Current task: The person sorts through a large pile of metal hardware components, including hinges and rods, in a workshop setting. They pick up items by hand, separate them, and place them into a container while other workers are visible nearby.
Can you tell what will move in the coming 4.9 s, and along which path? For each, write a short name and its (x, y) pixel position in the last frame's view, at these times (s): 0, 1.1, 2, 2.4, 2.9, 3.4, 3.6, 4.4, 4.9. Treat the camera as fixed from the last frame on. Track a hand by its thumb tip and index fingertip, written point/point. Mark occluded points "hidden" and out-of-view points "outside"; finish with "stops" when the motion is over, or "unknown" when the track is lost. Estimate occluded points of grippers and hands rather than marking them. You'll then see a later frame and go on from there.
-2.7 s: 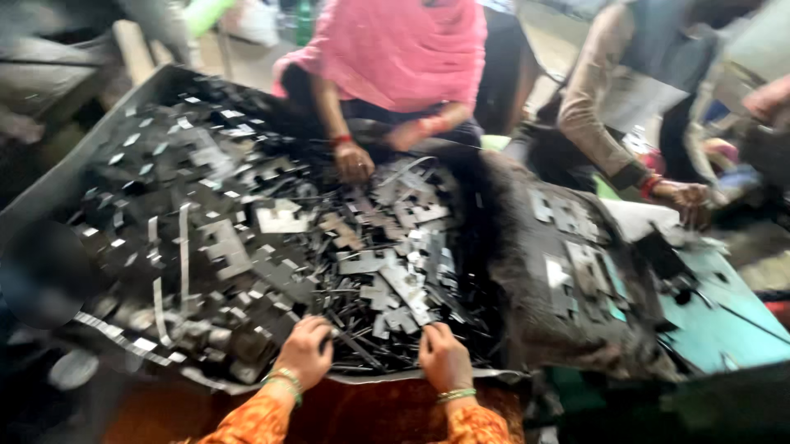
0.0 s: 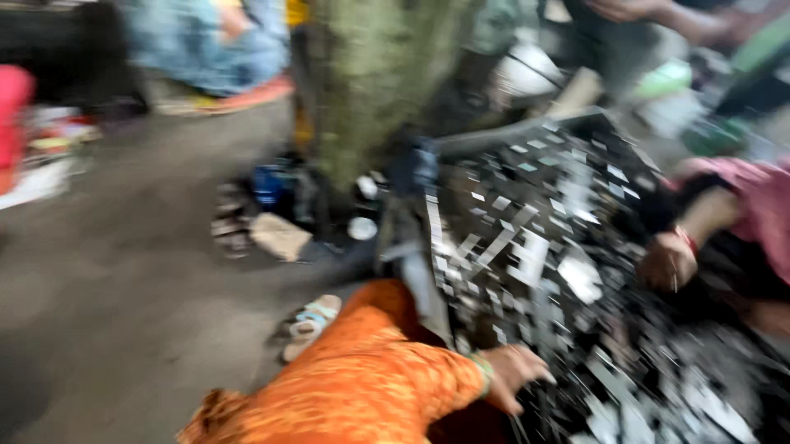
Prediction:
left hand: (515, 408)/(548, 377) (512, 405)/(533, 386) (496, 387)/(512, 375) (496, 388)/(511, 376) (500, 391)/(515, 381) (500, 388)/(513, 379) (501, 389)/(514, 381) stops

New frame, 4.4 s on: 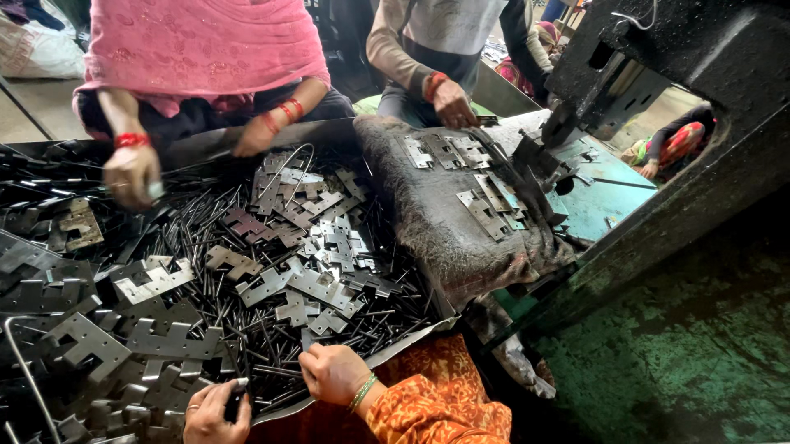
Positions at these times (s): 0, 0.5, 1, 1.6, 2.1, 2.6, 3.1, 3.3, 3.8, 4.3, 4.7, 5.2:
steel hinge leaf with bent tabs: hidden hidden hidden hidden hidden hidden (206, 363) (206, 363) (209, 372) (143, 376) (218, 338) (155, 368)
flat notched hinge leaf: hidden hidden hidden hidden hidden hidden (313, 295) (313, 292) (315, 290) (322, 292) (353, 277) (353, 318)
left hand: (244, 398)/(237, 381) (245, 397)/(238, 381) (247, 398)/(239, 380) (247, 397)/(239, 379) (249, 393)/(241, 376) (250, 397)/(240, 380) (217, 375)/(189, 347) (238, 373)/(203, 342) (247, 379)/(226, 363) (140, 350)/(159, 337) (230, 340)/(231, 331) (171, 338)/(171, 331)
right hand: (305, 369)/(311, 370) (304, 370)/(311, 370) (306, 370)/(310, 369) (306, 369)/(311, 369) (305, 368)/(311, 368) (318, 331)/(317, 320) (334, 313)/(340, 295) (332, 311)/(333, 284) (330, 306)/(334, 292) (341, 281)/(336, 278) (374, 274)/(371, 263) (363, 311)/(357, 299)

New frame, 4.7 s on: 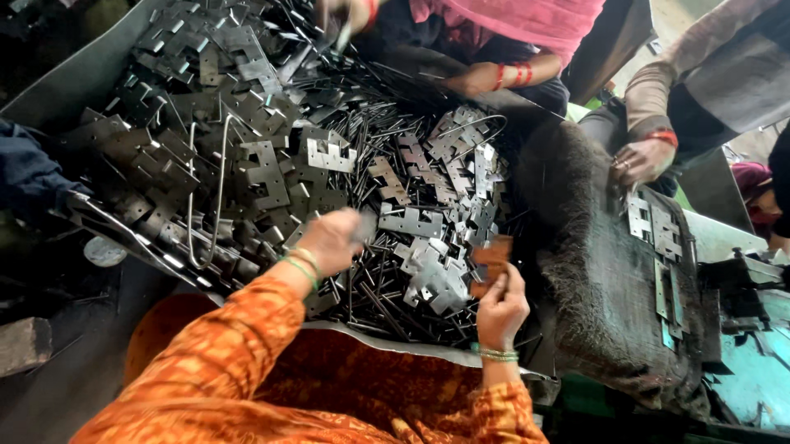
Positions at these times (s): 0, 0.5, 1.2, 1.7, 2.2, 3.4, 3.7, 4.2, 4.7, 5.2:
steel hinge leaf with bent tabs: (355, 229) (301, 216) (401, 286) (643, 271) (605, 291) hidden hidden hidden hidden hidden
flat notched hinge leaf: (490, 265) (458, 296) (414, 297) (644, 276) (616, 300) hidden hidden hidden hidden hidden
steel hinge leaf with bent tabs: hidden hidden hidden (310, 265) (323, 289) (308, 230) (370, 295) (522, 276) (623, 291) (623, 291)
flat notched hinge leaf: hidden hidden hidden hidden (433, 297) (506, 282) (381, 304) (532, 282) (634, 294) (634, 294)
steel hinge leaf with bent tabs: hidden hidden hidden hidden hidden hidden hidden hidden (342, 301) (347, 217)
flat notched hinge leaf: hidden hidden hidden hidden hidden hidden hidden hidden (430, 307) (430, 290)
left hand: (355, 235)/(361, 228) (319, 199)/(322, 194) (374, 296)/(379, 281) (304, 267)/(287, 231) (337, 267)/(341, 254) (333, 223)/(339, 221) (377, 274)/(396, 280) (295, 310)/(333, 290) (312, 316)/(351, 289) (344, 248)/(353, 237)
right hand: (501, 273)/(506, 263) (464, 295)/(463, 279) (424, 308)/(426, 279) (624, 292)/(642, 272) (440, 291)/(437, 275) (514, 272)/(511, 260) (392, 308)/(390, 272) (534, 298)/(537, 278) (556, 283)/(568, 268) (445, 319)/(438, 296)

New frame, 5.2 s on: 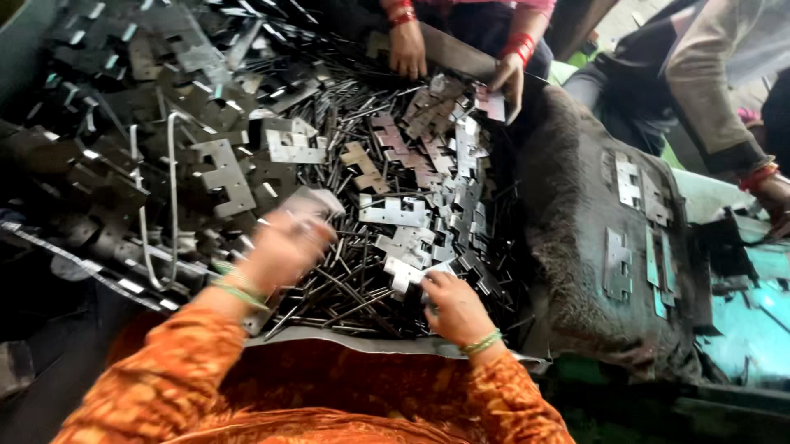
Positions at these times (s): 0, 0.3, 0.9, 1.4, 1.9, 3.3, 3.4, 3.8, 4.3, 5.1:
steel hinge leaf with bent tabs: (309, 210) (342, 274) (352, 298) (503, 232) (607, 264) (607, 264) (607, 264) hidden hidden hidden
flat notched hinge leaf: (413, 274) (443, 260) (378, 288) (511, 239) (617, 267) (617, 267) (617, 267) hidden hidden hidden
steel hinge leaf with bent tabs: hidden hidden hidden hidden (304, 267) (367, 277) (334, 240) (339, 288) (608, 246) (609, 251)
flat notched hinge leaf: hidden hidden hidden hidden (452, 277) (488, 285) (476, 284) (366, 306) (598, 256) (620, 253)
steel hinge leaf with bent tabs: hidden hidden hidden hidden hidden hidden hidden hidden (282, 270) (312, 220)
left hand: (316, 239)/(324, 227) (331, 274)/(343, 264) (345, 263)/(375, 264) (256, 301)/(292, 276) (287, 262)/(322, 246) (365, 286)/(383, 263) (363, 250)/(375, 243) (382, 272)/(382, 275) (270, 289)/(258, 256) (248, 195)/(276, 195)
right hand: (431, 302)/(423, 279) (474, 268)/(474, 260) (389, 282)/(395, 230) (515, 252)/(524, 229) (479, 279)/(474, 262) (494, 276)/(482, 260) (481, 277)/(476, 260) (379, 318)/(377, 278) (567, 274)/(572, 256) (433, 264)/(439, 259)

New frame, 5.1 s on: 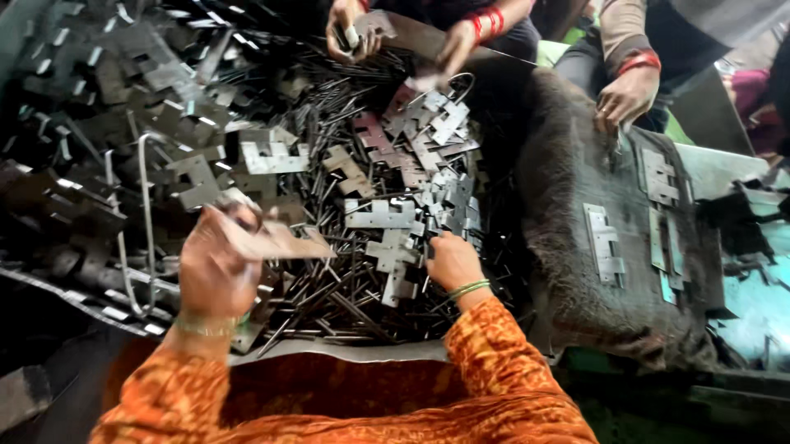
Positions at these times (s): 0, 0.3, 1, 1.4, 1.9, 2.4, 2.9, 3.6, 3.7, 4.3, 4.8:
steel hinge leaf with bent tabs: (269, 237) (251, 214) (284, 270) (311, 292) (642, 219) (599, 245) (599, 245) (599, 245) (599, 245) (599, 245) hidden
flat notched hinge leaf: (434, 250) (441, 263) (448, 296) (351, 280) (642, 224) (610, 248) (610, 248) (610, 248) (610, 248) (610, 248) hidden
steel hinge leaf with bent tabs: hidden hidden hidden hidden (265, 295) (222, 238) (314, 297) (318, 282) (347, 295) (508, 263) (602, 243)
flat notched hinge leaf: hidden hidden hidden hidden (475, 276) (460, 257) (440, 274) (439, 284) (410, 274) (521, 264) (603, 248)
left hand: (221, 211)/(251, 208) (304, 217)/(300, 225) (347, 259)/(355, 251) (385, 298)/(367, 270) (252, 315)/(260, 281) (135, 231)/(194, 210) (322, 298)/(341, 268) (336, 291)/(346, 256) (362, 293)/(374, 260) (374, 248)/(382, 220) (403, 251)/(397, 217)
right hand: (430, 259)/(436, 252) (457, 260)/(457, 253) (454, 286)/(471, 239) (393, 314)/(383, 277) (621, 255)/(646, 223) (479, 282)/(473, 277) (471, 275)/(472, 272) (439, 279)/(445, 246) (417, 281)/(422, 242) (517, 278)/(523, 245) (588, 263)/(592, 229)

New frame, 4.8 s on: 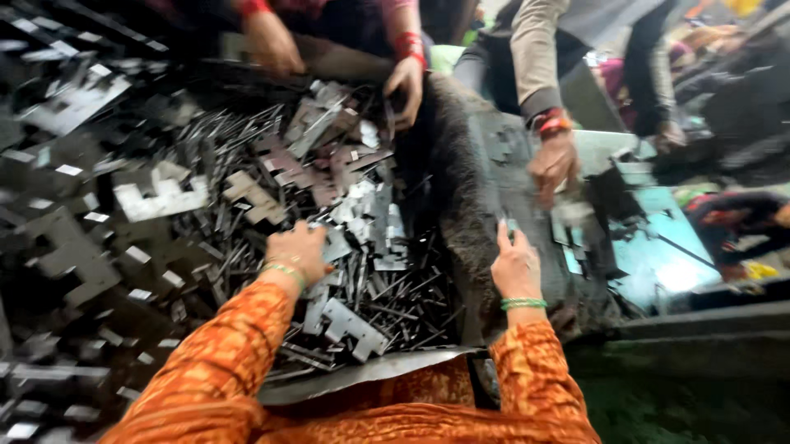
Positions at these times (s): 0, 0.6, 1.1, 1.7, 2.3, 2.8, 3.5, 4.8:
steel hinge leaf with bent tabs: hidden (230, 230) (249, 266) (247, 302) (476, 223) (534, 238) stops
flat notched hinge leaf: (354, 329) (338, 322) (389, 313) (381, 302) (488, 228) (544, 239) stops
steel hinge leaf with bent tabs: hidden hidden hidden hidden hidden (228, 274) (254, 259) (326, 265)
flat notched hinge leaf: hidden hidden hidden hidden hidden hidden (370, 292) (349, 287)
left hand: (329, 270)/(318, 236) (228, 222)/(226, 204) (275, 270)/(253, 255) (265, 294)/(277, 288) (185, 263)/(158, 243) (224, 284)/(215, 270) (266, 282)/(255, 254) (303, 293)/(304, 278)
right hand: (503, 247)/(501, 216) (346, 344)/(350, 310) (388, 326)/(386, 313) (383, 310)/(381, 280) (471, 246)/(480, 222) (420, 250)/(421, 230) (388, 296)/(383, 282) (368, 311)/(363, 281)

